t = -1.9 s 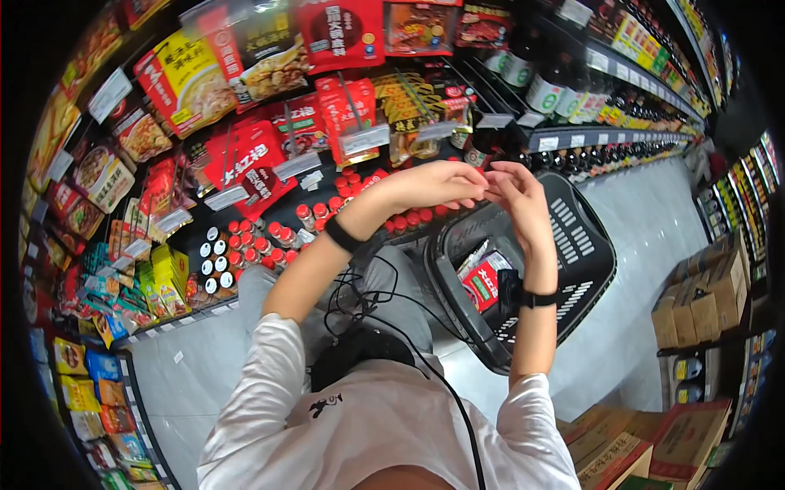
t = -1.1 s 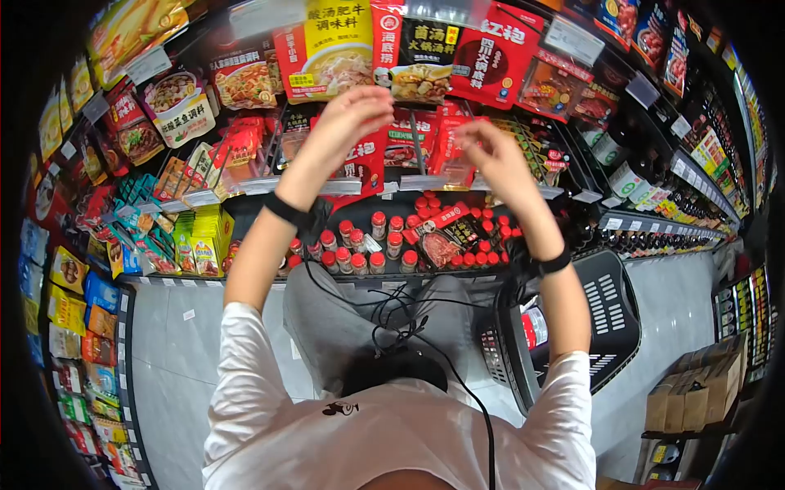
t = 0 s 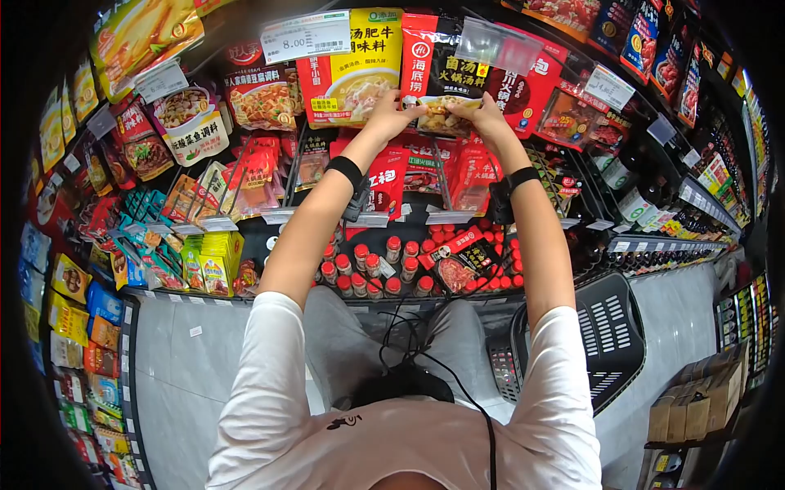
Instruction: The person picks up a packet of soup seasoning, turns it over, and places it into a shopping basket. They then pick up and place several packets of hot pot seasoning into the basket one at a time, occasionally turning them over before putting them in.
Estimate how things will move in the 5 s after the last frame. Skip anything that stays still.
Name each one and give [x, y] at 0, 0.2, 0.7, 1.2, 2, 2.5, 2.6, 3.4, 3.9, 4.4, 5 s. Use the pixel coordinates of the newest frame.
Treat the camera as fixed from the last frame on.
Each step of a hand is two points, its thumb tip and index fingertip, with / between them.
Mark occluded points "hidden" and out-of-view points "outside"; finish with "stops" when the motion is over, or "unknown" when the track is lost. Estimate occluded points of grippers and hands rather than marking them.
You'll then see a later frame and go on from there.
black and red mushroom hot pot soup packet: [446, 78] [448, 82] [449, 90] [455, 120] [469, 125] [476, 133] [478, 140] [633, 268] [605, 330] [576, 329] hidden
left hand: [424, 108]/[410, 95] [430, 110]/[415, 97] [441, 116]/[409, 81] [441, 144]/[411, 102] [454, 171]/[415, 116] [456, 188]/[420, 129] [461, 197]/[425, 139] [614, 298]/[608, 252] [596, 338]/[593, 306] [581, 329]/[582, 336] [572, 335]/[568, 343]
right hand: [449, 105]/[460, 96] [449, 106]/[453, 98] [456, 106]/[463, 97] [462, 131]/[470, 114] [475, 159]/[482, 136] [481, 176]/[491, 149] [484, 185]/[494, 157] [627, 295]/[633, 283] [602, 335]/[614, 338] [553, 338]/[557, 338] [521, 342]/[525, 338]

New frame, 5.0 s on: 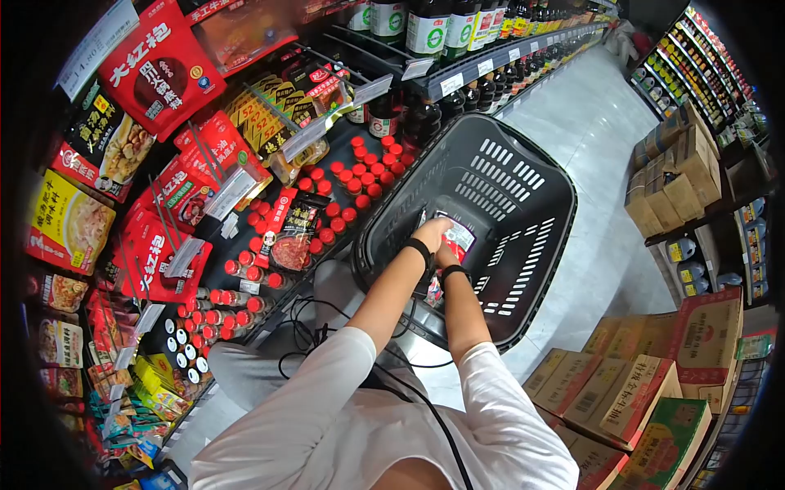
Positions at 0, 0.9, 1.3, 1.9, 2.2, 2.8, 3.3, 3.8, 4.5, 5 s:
black and red mushroom hot pot soup packet: [104, 142] [104, 142] [104, 142] [104, 142] [104, 142] [102, 139] [96, 150] [96, 157] [89, 179] [84, 202]
left hand: [451, 223]/[455, 233] [385, 235]/[388, 218] [233, 368]/[244, 353] [84, 336]/[82, 315] [93, 220]/[85, 205] [118, 180]/[97, 174] [103, 185]/[82, 178] [102, 197]/[79, 189] [99, 226]/[75, 213] [97, 255]/[72, 235]
right hand: [427, 245]/[430, 237] [419, 197]/[437, 185] [302, 223]/[304, 197] [122, 259]/[118, 239] [107, 162]/[116, 137] [111, 156]/[123, 122] [108, 158]/[116, 130] [111, 165]/[118, 132] [108, 194]/[118, 149] [110, 214]/[114, 168]

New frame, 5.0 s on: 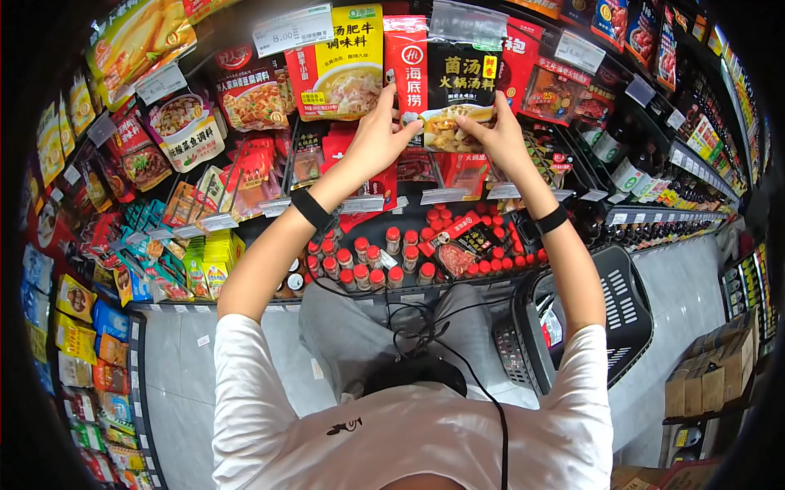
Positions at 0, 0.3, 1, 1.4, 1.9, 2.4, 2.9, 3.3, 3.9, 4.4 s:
black and red mushroom hot pot soup packet: [445, 86] [451, 88] [480, 120] [598, 198] [622, 301] [586, 318] hidden hidden hidden hidden
left hand: [418, 124]/[399, 85] [419, 131]/[397, 89] [436, 166]/[419, 115] [553, 225]/[546, 170] [618, 302]/[605, 304] [588, 318]/[580, 329] [581, 328]/[573, 330] [591, 326]/[574, 330] [622, 323]/[620, 318] outside/[581, 488]
right hand: [460, 119]/[478, 98] [465, 124]/[484, 106] [483, 164]/[504, 135] [584, 236]/[606, 211] [615, 307]/[632, 309] [564, 332]/[575, 330] [538, 340]/[538, 341] [542, 337]/[540, 340] [595, 286]/[592, 285] [563, 265]/[556, 262]

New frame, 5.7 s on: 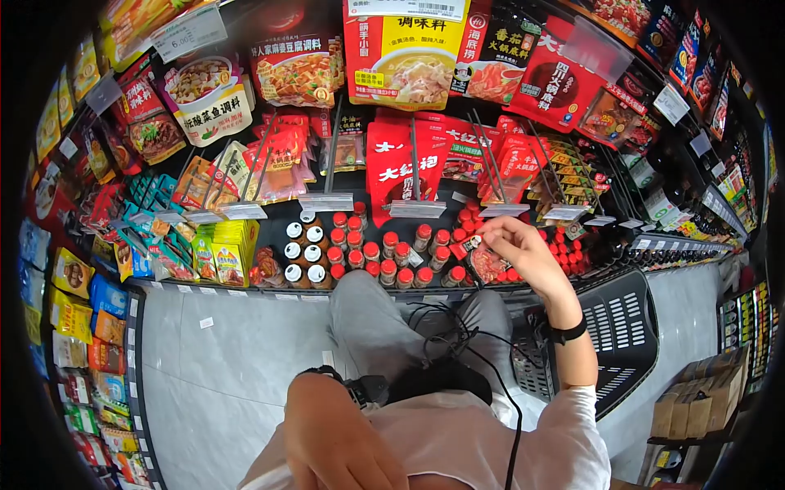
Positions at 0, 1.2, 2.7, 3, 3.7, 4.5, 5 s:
yellow sour soup beef seasoning packet: [402, 51] [402, 51] [402, 57] [401, 57] [405, 58] [411, 78] [416, 93]
left hand: outside [369, 342]/[426, 316] [386, 88]/[382, 80] [383, 89]/[377, 77] [388, 98]/[374, 86] [393, 138]/[387, 121] [403, 169]/[394, 148]
right hand: [489, 239]/[483, 235] [458, 156]/[453, 157] [420, 99]/[421, 90] [415, 99]/[419, 86] [421, 109]/[427, 92] [438, 152]/[444, 120] [459, 188]/[462, 167]

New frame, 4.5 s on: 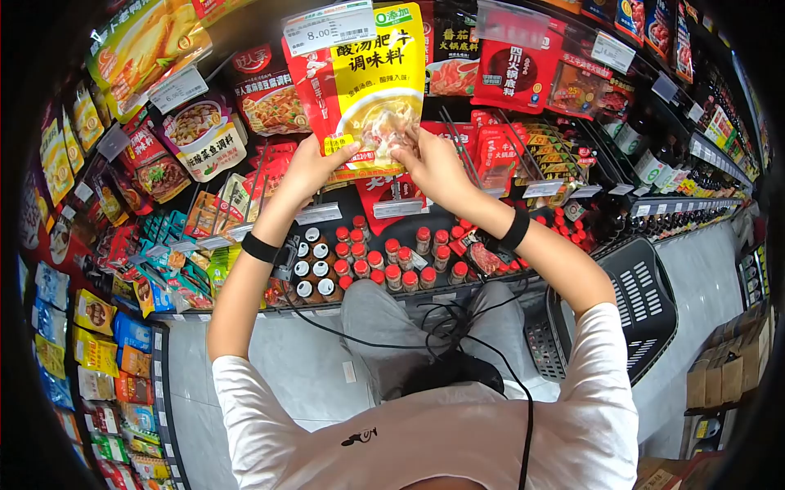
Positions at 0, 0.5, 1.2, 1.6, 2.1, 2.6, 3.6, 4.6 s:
yellow sour soup beef seasoning packet: [362, 93] [365, 105] [486, 140] [618, 213] [663, 292] [649, 313] [592, 342] [637, 317]
left hand: [357, 147]/[352, 134] [367, 170]/[360, 155] [453, 195]/[446, 178] [562, 241]/[562, 219] [628, 294]/[624, 287] [641, 309]/[630, 319] [616, 327]/[601, 329] [600, 243]/[598, 250]
right hand: [396, 151]/[398, 122] [414, 177]/[416, 159] [493, 209]/[498, 194] [603, 246]/[593, 238] [655, 312]/[656, 302] [630, 317]/[628, 317] [569, 351]/[568, 352] [619, 316]/[619, 305]

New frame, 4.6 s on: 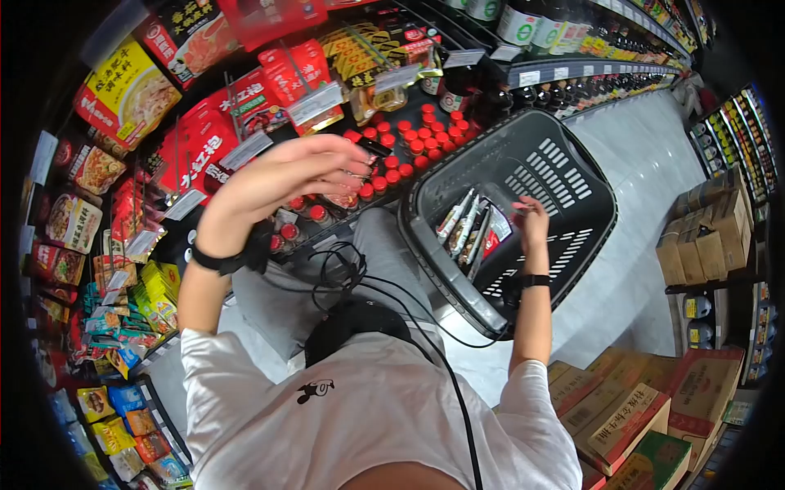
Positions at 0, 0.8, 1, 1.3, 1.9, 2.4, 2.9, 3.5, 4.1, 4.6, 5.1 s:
dark red mapo tofu seasoning packet: [91, 167] [91, 167] [91, 167] [91, 167] [91, 167] [87, 163] [92, 157] [83, 183] [73, 238] [82, 255] [386, 117]
left hand: [341, 152]/[364, 157] [113, 181]/[124, 165] [119, 164]/[129, 147] [146, 134]/[156, 123] [88, 197]/[90, 195] [75, 197]/[81, 196] [75, 183]/[87, 182] [76, 217]/[73, 211] [73, 273]/[69, 262] [104, 301]/[98, 286] [321, 162]/[328, 128]
right hand: [525, 211]/[521, 197] [335, 97]/[321, 79] [268, 92]/[258, 80] [233, 60]/[229, 53] [130, 135]/[129, 123] [103, 176]/[111, 146] [94, 182]/[99, 161] [89, 199]/[94, 176] [75, 272]/[71, 246] [106, 316]/[96, 285] [396, 189]/[388, 172]

